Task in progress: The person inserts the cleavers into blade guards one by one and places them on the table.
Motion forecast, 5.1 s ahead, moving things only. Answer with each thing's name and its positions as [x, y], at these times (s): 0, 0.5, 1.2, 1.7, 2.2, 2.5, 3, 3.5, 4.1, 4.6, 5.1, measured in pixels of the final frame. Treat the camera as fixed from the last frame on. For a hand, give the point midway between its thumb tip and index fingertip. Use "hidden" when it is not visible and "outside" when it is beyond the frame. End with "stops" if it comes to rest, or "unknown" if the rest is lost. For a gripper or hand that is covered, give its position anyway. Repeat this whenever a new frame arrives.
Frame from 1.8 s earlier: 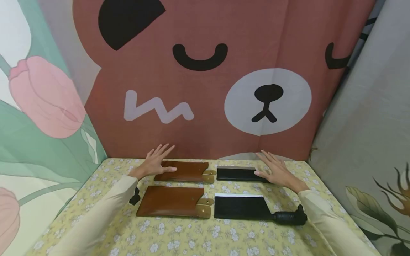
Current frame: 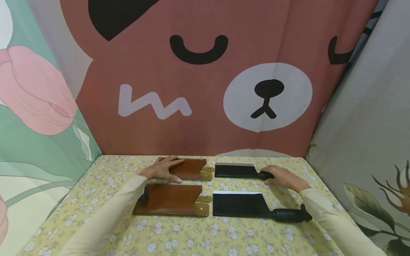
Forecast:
black cleaver with black handle: [243, 171] [243, 171] [238, 170] [231, 170] [227, 170] [226, 170] [222, 169] [219, 168] [216, 170] stops
left hand: [184, 171] [184, 169] [183, 168] [184, 168] [185, 167] [186, 167] [186, 168] [188, 168] [189, 168] stops
right hand: [264, 178] [263, 178] [258, 175] [251, 176] [243, 175] [242, 175] [239, 175] [234, 175] [231, 176] [224, 175] [222, 175]

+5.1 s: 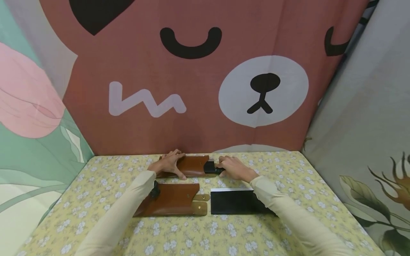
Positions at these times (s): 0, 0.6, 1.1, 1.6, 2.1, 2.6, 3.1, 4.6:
left hand: [188, 165] [188, 165] [189, 165] [190, 164] [185, 165] [181, 166] [179, 170] [177, 197]
right hand: [219, 173] [220, 172] [213, 172] [213, 171] [223, 169] [233, 167] [250, 174] [273, 209]

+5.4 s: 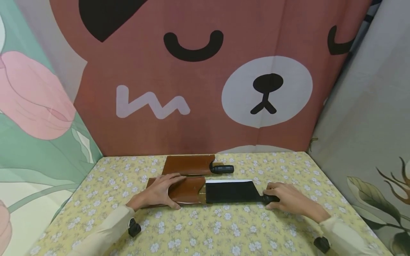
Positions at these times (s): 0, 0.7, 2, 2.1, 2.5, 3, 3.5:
black cleaver with black handle: [242, 192] [235, 190] [222, 192] [220, 193] [219, 195] stops
brown leather blade guard: [176, 191] [176, 190] [179, 192] [181, 192] [187, 193] stops
left hand: [184, 192] [185, 192] [189, 192] [191, 193] [198, 194] [201, 195] [202, 194]
right hand: [265, 202] [257, 199] [239, 203] [237, 203] [231, 206] [227, 204] [222, 205]

